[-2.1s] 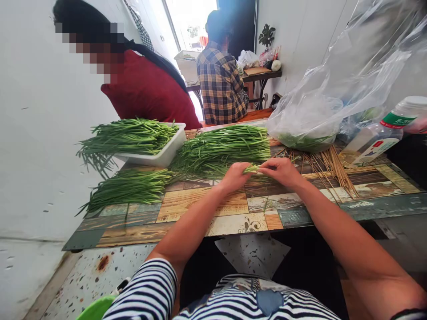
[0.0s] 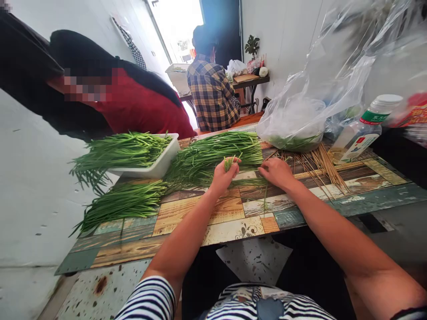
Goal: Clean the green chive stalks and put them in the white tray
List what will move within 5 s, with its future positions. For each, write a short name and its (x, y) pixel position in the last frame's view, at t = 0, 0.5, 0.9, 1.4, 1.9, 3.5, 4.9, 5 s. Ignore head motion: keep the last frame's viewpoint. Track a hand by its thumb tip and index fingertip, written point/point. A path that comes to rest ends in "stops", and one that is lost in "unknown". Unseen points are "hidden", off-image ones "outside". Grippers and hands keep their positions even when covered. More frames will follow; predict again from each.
small bunch of green chive stalks: (229, 163) (236, 166) (242, 169) (249, 175) (248, 173) (243, 172) (217, 160) (218, 159)
left hand: (239, 162)/(240, 162) (241, 166)/(245, 165) (243, 170)/(249, 168) (248, 177)/(254, 175) (249, 174)/(252, 172) (245, 168)/(249, 170) (222, 155)/(225, 153) (223, 155)/(225, 153)
right hand: (260, 168)/(262, 170) (260, 167)/(259, 168) (255, 166)/(256, 167) (256, 176)/(258, 179) (266, 159)/(265, 167) unknown

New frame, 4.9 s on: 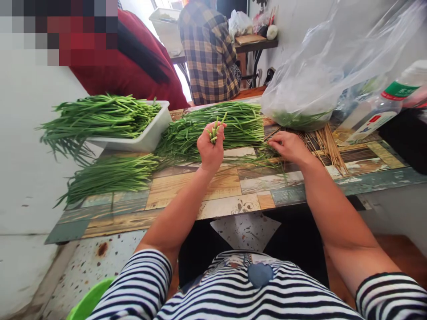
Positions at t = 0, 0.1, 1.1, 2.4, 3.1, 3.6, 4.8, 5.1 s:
small bunch of green chive stalks: (215, 132) (215, 132) (221, 138) (227, 138) (224, 138) (216, 135) (235, 140) (233, 139)
left hand: (221, 127)/(224, 125) (221, 127)/(224, 126) (227, 133)/(229, 130) (229, 136)/(233, 131) (228, 134)/(230, 131) (221, 130)/(223, 126) (234, 141)/(238, 137) (237, 140)/(238, 140)
right hand: (269, 141)/(268, 146) (271, 139)/(270, 143) (265, 146)/(264, 147) (267, 147)/(265, 147) (264, 141)/(264, 142) (261, 146)/(261, 150) (253, 127)/(257, 135) (248, 134)/(250, 135)

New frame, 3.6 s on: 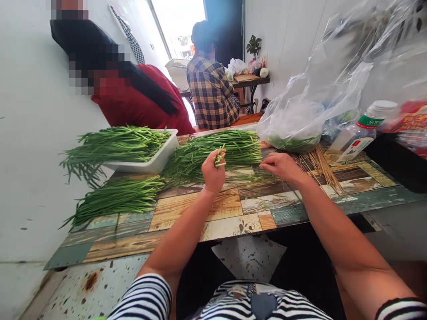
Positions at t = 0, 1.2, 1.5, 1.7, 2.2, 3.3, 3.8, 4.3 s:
small bunch of green chive stalks: (219, 158) (235, 162) (233, 161) (234, 161) (238, 158) (241, 164) stops
left hand: (223, 155)/(224, 151) (235, 163)/(238, 159) (237, 162)/(239, 162) (239, 161)/(240, 164) (239, 161)/(240, 166) (236, 165)/(242, 164) (239, 167)/(242, 165) (239, 166)/(242, 164)
right hand: (259, 167)/(260, 170) (251, 151)/(254, 158) (246, 157)/(249, 157) (242, 161)/(243, 161) (255, 150)/(262, 153) (257, 141)/(262, 152) (247, 155)/(252, 163) (254, 161)/(253, 164)

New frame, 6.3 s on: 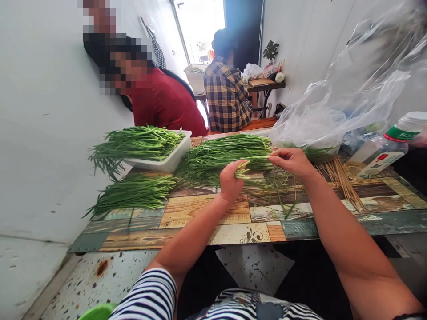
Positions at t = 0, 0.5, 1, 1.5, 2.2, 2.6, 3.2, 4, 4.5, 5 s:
small bunch of green chive stalks: (242, 170) (247, 169) (248, 169) (245, 167) (245, 167) (248, 167) (248, 167) (257, 175) (254, 172) (249, 167)
left hand: (245, 166)/(248, 161) (250, 170)/(252, 168) (252, 172)/(253, 167) (251, 169)/(252, 167) (251, 168)/(253, 170) (250, 169)/(253, 171) (251, 172)/(253, 173) (250, 178)/(255, 172) (250, 174)/(255, 170) (245, 169)/(251, 171)
right hand: (268, 158)/(268, 161) (257, 168)/(255, 167) (258, 171)/(255, 170) (255, 170)/(254, 169) (255, 171)/(256, 172) (257, 170)/(257, 172) (257, 170)/(255, 167) (268, 165)/(265, 165) (259, 167)/(267, 172) (250, 157)/(255, 168)

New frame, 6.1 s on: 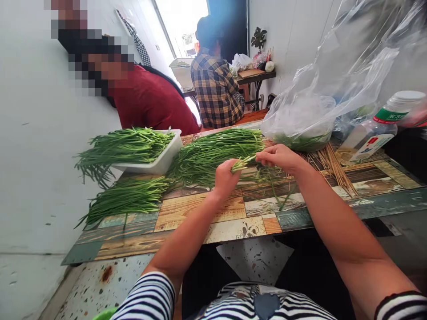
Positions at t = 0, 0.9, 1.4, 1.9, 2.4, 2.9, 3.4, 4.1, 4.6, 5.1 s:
small bunch of green chive stalks: (241, 164) (237, 160) (234, 160) (233, 159) (247, 169) (234, 160) stops
left hand: (241, 165)/(243, 166) (241, 162)/(239, 173) (242, 161)/(240, 171) (239, 159)/(239, 158) (243, 171)/(248, 168) (239, 161)/(240, 162) (238, 160)/(241, 158) (243, 163)/(242, 170) stops
right hand: (252, 156)/(255, 162) (257, 151)/(259, 156) (250, 159)/(247, 159) (262, 160)/(264, 161) (255, 166)/(261, 169) (265, 156)/(264, 156) (258, 156)/(258, 158) (247, 160)/(246, 162) (258, 139)/(263, 155) (270, 135)/(273, 151)

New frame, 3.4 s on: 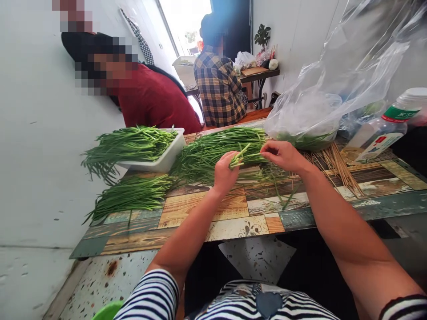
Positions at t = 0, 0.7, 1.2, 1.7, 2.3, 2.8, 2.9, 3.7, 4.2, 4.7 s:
small bunch of green chive stalks: (237, 159) (239, 160) (239, 160) (238, 159) (244, 161) (244, 162) (244, 161) (245, 161) (246, 163) (235, 158)
left hand: (241, 159)/(244, 157) (246, 162)/(245, 169) (245, 161)/(243, 169) (244, 160)/(243, 168) (247, 164)/(246, 160) (245, 165)/(247, 167) (245, 165)/(247, 168) (243, 166)/(245, 169) (243, 165)/(244, 168) (241, 158)/(240, 156)
right hand: (261, 155)/(261, 157) (250, 159)/(249, 160) (262, 137)/(266, 154) (273, 134)/(276, 150) (255, 159)/(256, 161) (255, 164)/(253, 165) (256, 165)/(254, 166) (252, 162)/(258, 169) (262, 149)/(273, 161) (266, 156)/(268, 158)

